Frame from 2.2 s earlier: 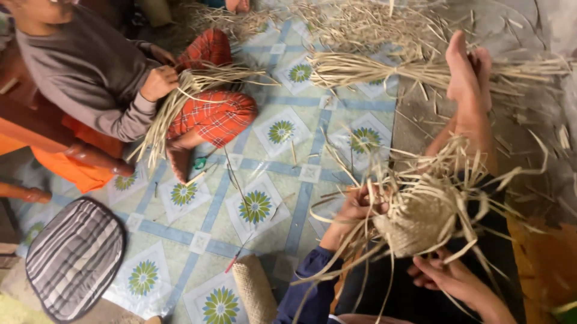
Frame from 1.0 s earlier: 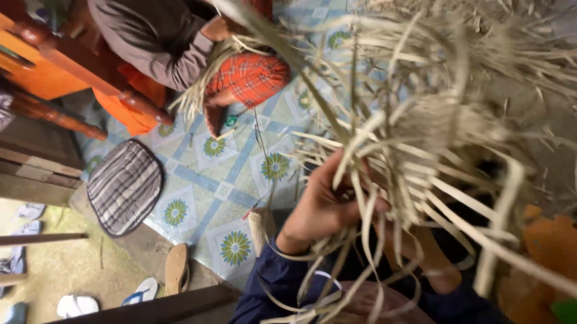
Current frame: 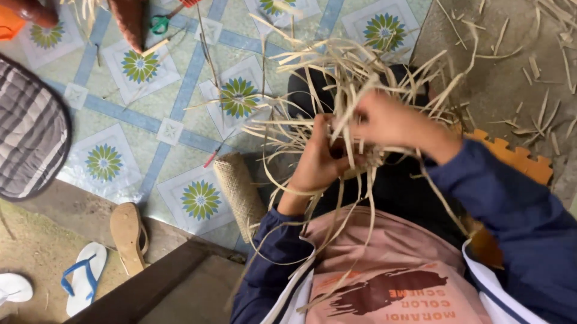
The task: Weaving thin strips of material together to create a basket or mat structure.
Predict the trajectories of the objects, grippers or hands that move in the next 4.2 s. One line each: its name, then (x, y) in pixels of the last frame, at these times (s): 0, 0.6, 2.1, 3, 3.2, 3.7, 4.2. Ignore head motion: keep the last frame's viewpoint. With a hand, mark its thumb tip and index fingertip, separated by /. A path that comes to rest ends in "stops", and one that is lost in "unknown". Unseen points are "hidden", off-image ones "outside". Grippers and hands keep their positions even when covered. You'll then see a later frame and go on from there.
left hand: (367, 159)/(341, 125) (361, 152)/(341, 123) (354, 156)/(341, 134) (360, 157)/(344, 123) (361, 157)/(346, 132) (359, 166)/(348, 125) (364, 164)/(345, 136)
right hand: (352, 126)/(371, 122) (363, 205)/(358, 198) (359, 172)/(355, 160) (366, 140)/(362, 145) (363, 152)/(364, 149) (397, 206)/(385, 191) (359, 157)/(361, 151)

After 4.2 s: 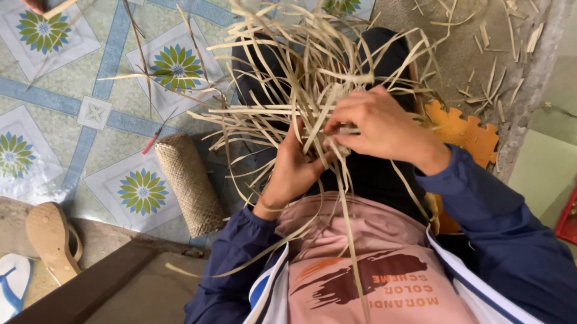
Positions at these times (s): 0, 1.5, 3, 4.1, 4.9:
partly woven straw basket with loose strips: (338, 110) (340, 117) (343, 119) (337, 119) (315, 130)
left hand: (342, 150)/(322, 121) (338, 150)/(325, 123) (344, 169)/(341, 160) (341, 143)/(329, 143) (236, 89)/(245, 109)
right hand: (334, 143)/(336, 136) (338, 168)/(348, 170) (357, 152)/(359, 147) (322, 181)/(333, 156) (342, 154)/(346, 173)

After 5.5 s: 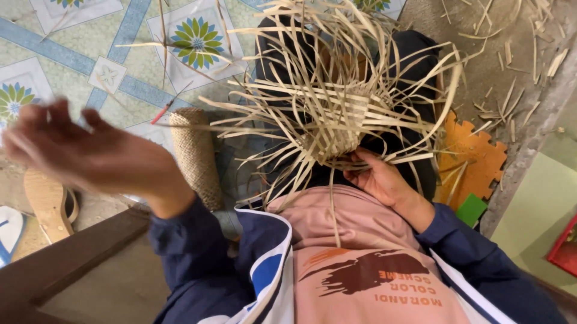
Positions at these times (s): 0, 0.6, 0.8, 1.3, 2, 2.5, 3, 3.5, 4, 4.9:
partly woven straw basket with loose strips: (337, 121) (342, 118) (341, 118) (348, 116) (360, 110) (362, 110) (356, 110) (351, 116) (354, 117) (368, 117)
left hand: (59, 141)/(62, 114) (298, 150)/(313, 146) (239, 137)/(219, 119) (332, 145)/(322, 150) (365, 135)/(347, 143) (370, 143)/(354, 144) (358, 148)/(353, 142) (352, 157)/(338, 143) (335, 150)/(332, 142) (347, 145)/(348, 152)
right hand: (360, 154)/(354, 154) (360, 150)/(354, 156) (359, 149)/(353, 155) (359, 146)/(352, 154) (377, 169)/(371, 172) unknown

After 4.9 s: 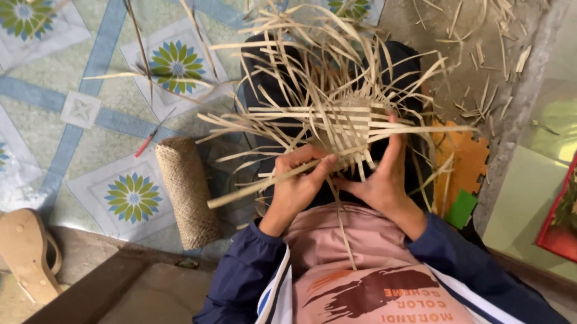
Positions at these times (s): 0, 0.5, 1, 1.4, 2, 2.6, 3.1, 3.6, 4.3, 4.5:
partly woven straw basket with loose strips: (350, 126) (348, 121) (348, 119) (350, 116) (344, 114) (345, 120) (346, 117) stops
left hand: (333, 155)/(334, 162) (324, 146)/(329, 153) (319, 149)/(318, 153) (324, 154)/(323, 156) (320, 149)/(312, 155) (326, 155)/(310, 154) (328, 158)/(315, 152) (334, 167)/(332, 165) (330, 162)/(333, 160) (327, 157)/(328, 157)
right hand: (331, 172)/(389, 122) (318, 151)/(363, 99) (327, 161)/(366, 99) (350, 151)/(349, 142) (324, 144)/(334, 144) (331, 161)/(330, 163) (335, 155)/(335, 155) (330, 146)/(335, 149) (332, 148)/(339, 147) (335, 168)/(338, 166)

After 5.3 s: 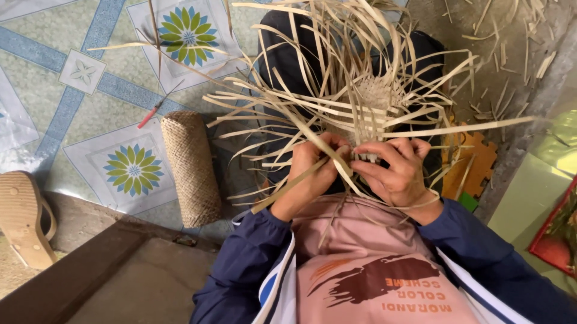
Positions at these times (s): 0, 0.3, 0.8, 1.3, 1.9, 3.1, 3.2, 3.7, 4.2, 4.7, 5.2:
partly woven straw basket with loose strips: (370, 110) (373, 112) (373, 113) (370, 116) (380, 132) (372, 122) stops
left hand: (348, 149)/(349, 149) (349, 151)/(346, 147) (348, 151)/(339, 138) (353, 158)/(345, 138) (358, 170)/(360, 152) (358, 155)/(351, 129) (355, 153)/(346, 130) (354, 156)/(348, 127) (354, 169)/(356, 132) (354, 158)/(356, 149) (363, 163)/(356, 153)
right hand: (353, 157)/(351, 162) (358, 159)/(358, 162) (366, 154)/(366, 159) (364, 152)/(356, 147) (399, 98)/(393, 82) (361, 167)/(362, 169) (361, 168)/(362, 167) (363, 157)/(362, 160) (380, 144)/(375, 131) (360, 165)/(362, 164) (371, 182)/(368, 172)

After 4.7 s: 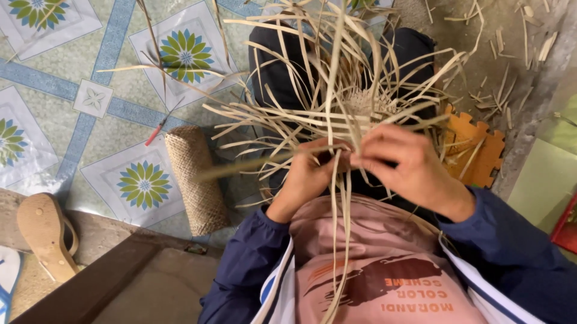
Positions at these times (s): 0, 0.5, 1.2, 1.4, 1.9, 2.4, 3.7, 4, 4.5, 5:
partly woven straw basket with loose strips: (359, 121) (359, 122) (359, 124) (361, 124) (365, 128) (359, 126) (355, 132) (352, 128) (352, 132) (357, 127)
left hand: (349, 157)/(351, 148) (358, 161)/(350, 152) (363, 162)/(351, 134) (358, 161)/(345, 114) (358, 169)/(353, 142) (353, 161)/(350, 136) (355, 166)/(355, 156) (350, 160)/(350, 154) (353, 144)/(349, 145) (353, 143)/(353, 140)
right hand: (354, 163)/(356, 162) (364, 180)/(361, 170) (366, 152)/(358, 140) (361, 172)/(346, 148) (384, 79)/(421, 20) (360, 157)/(367, 152) unknown

